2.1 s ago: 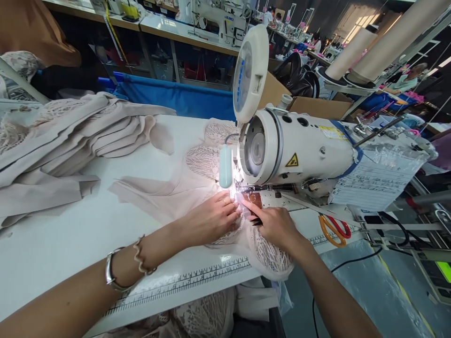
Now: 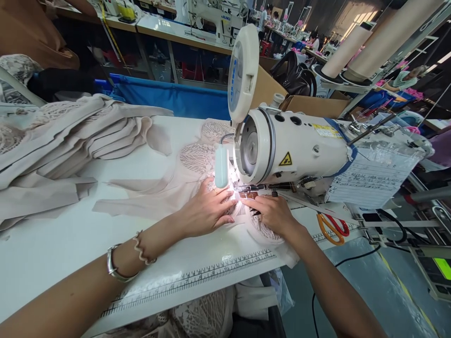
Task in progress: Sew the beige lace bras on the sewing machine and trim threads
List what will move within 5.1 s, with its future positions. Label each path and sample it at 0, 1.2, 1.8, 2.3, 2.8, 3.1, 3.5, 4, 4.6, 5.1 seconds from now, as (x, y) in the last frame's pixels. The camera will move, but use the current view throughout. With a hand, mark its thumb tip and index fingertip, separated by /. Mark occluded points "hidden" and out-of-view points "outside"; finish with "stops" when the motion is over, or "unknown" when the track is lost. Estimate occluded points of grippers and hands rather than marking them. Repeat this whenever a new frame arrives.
beige lace bra: (215, 132) (140, 147) (119, 148) (0, 288) (180, 334) outside outside outside hidden outside
black thread snips: (254, 212) (212, 244) (192, 174) (223, 213) (233, 292) outside (279, 326) (282, 289) outside outside
left hand: (237, 219)/(236, 203) (73, 85)/(120, 100) (36, 79)/(102, 89) unknown
right hand: (262, 207)/(242, 201) (198, 239)/(199, 262) (196, 159)/(195, 165) (202, 211)/(189, 231) (227, 302)/(220, 307) outside outside/(270, 337) (276, 316)/(278, 303) outside outside

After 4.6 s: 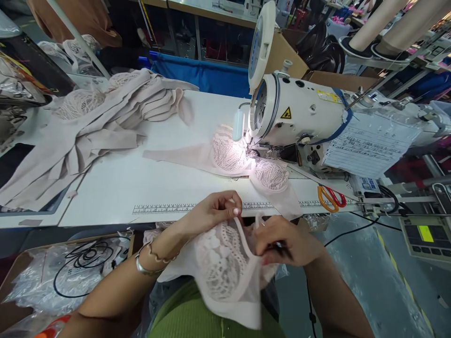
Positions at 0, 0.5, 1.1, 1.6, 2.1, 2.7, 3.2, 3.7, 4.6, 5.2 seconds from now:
beige lace bra: (225, 268) (240, 245) (229, 240) (227, 235) (229, 236) (244, 238) (248, 238) (248, 238) (248, 241) (246, 241)
black thread snips: (280, 249) (275, 244) (292, 241) (289, 231) (300, 229) (285, 236) (287, 228) (285, 226) (297, 223) (269, 223)
left hand: (245, 209)/(236, 211) (250, 239)/(256, 235) (225, 219)/(223, 219) (216, 214)/(218, 216) (223, 224)/(221, 221) (251, 228)/(247, 239) (253, 227)/(246, 238) (261, 234)/(257, 231) (266, 224)/(263, 229) (266, 224)/(266, 228)
right hand: (261, 262)/(264, 267) (254, 238)/(252, 246) (273, 240)/(273, 247) (274, 220)/(279, 227) (279, 228)/(283, 236) (262, 237)/(269, 232) (273, 223)/(276, 230) (266, 221)/(275, 227) (276, 215)/(271, 223) (266, 222)/(262, 221)

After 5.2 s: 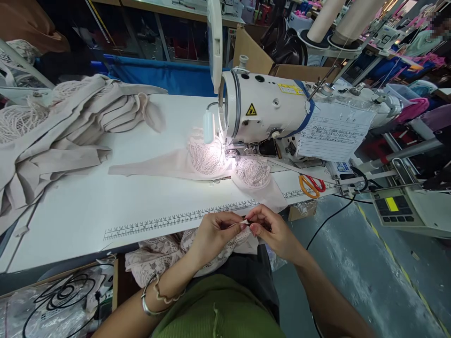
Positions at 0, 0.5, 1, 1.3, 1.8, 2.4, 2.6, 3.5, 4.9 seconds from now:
beige lace bra: (231, 246) (232, 247) (234, 246) (227, 242) (221, 244) (216, 237) (220, 237) (221, 246) (236, 248)
black thread snips: (252, 223) (252, 220) (259, 220) (284, 222) (311, 222) (290, 217) (295, 212) (318, 220) (254, 229)
left hand: (248, 224)/(250, 228) (248, 224)/(249, 229) (250, 224)/(240, 221) (229, 227)/(227, 229) (207, 231)/(202, 230) (203, 226)/(198, 227) (203, 225)/(198, 226) (211, 231)/(207, 229) (250, 233)/(252, 237)
right hand: (249, 223)/(246, 222) (249, 218)/(249, 218) (244, 220)/(248, 226) (267, 214)/(267, 220) (289, 215)/(287, 219) (272, 213)/(271, 211) (271, 212)/(273, 216) (292, 226)/(294, 229) (251, 230)/(252, 231)

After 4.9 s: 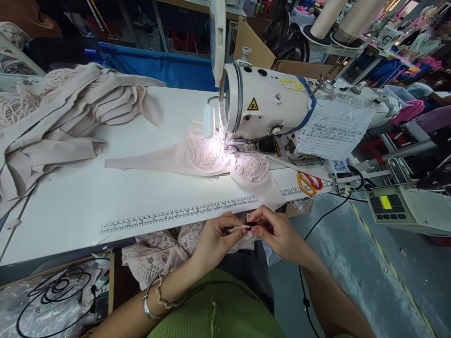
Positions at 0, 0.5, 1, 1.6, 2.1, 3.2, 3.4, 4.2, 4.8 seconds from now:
black thread snips: (252, 224) (255, 225) (265, 224) (263, 226) (264, 223) (254, 224) (255, 223) (249, 219) (251, 220)
left hand: (249, 228)/(251, 232) (250, 228)/(251, 233) (248, 223)/(248, 224) (246, 224)/(247, 214) (250, 224)/(253, 229) (246, 225)/(251, 229) (247, 226)/(253, 230) (247, 216)/(246, 221) (246, 217)/(246, 221)

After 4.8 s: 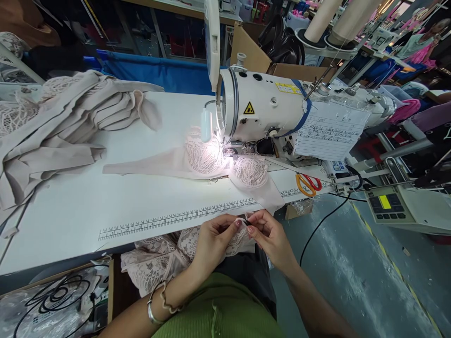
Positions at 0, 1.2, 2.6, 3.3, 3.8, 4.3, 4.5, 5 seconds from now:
beige lace bra: (236, 242) (229, 243) (218, 239) (216, 245) (224, 257) (193, 275) (194, 261) (183, 237)
black thread snips: (250, 223) (298, 225) (291, 209) (265, 227) (248, 261) (232, 230) (224, 228) (247, 162)
left hand: (245, 220)/(245, 224) (226, 233)/(227, 240) (200, 224)/(199, 221) (216, 234)/(216, 225) (218, 258)/(214, 266) unknown
right hand: (247, 224)/(250, 225) (277, 217)/(274, 221) (269, 210)/(270, 213) (255, 219)/(250, 214) (246, 241)/(241, 251) (236, 232)/(228, 237) (230, 222)/(225, 223) (244, 161)/(241, 155)

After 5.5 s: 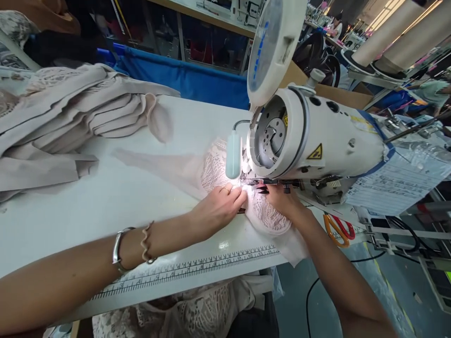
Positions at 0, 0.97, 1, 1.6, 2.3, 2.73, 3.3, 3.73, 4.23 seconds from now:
beige lace bra: (243, 192) (236, 190) (237, 190) (236, 195) (226, 193) (225, 195) (223, 190) (221, 190) (220, 186)
black thread snips: (263, 190) (256, 200) (256, 201) (259, 202) (252, 201) (257, 204) (256, 205) (259, 206) (259, 211)
left hand: (230, 201)/(240, 200) (220, 184)/(231, 191) (220, 184)/(230, 191) (236, 210)/(244, 193) (227, 183)/(233, 189) (237, 201)/(236, 209) (232, 192)/(239, 198) (238, 202)/(248, 200) (236, 196)/(240, 193)
right hand: (263, 188)/(255, 185) (266, 199)/(246, 192) (265, 198)/(247, 193) (264, 199)/(245, 189) (261, 195)/(243, 187) (262, 195)/(246, 194) (260, 194)/(242, 192) stops

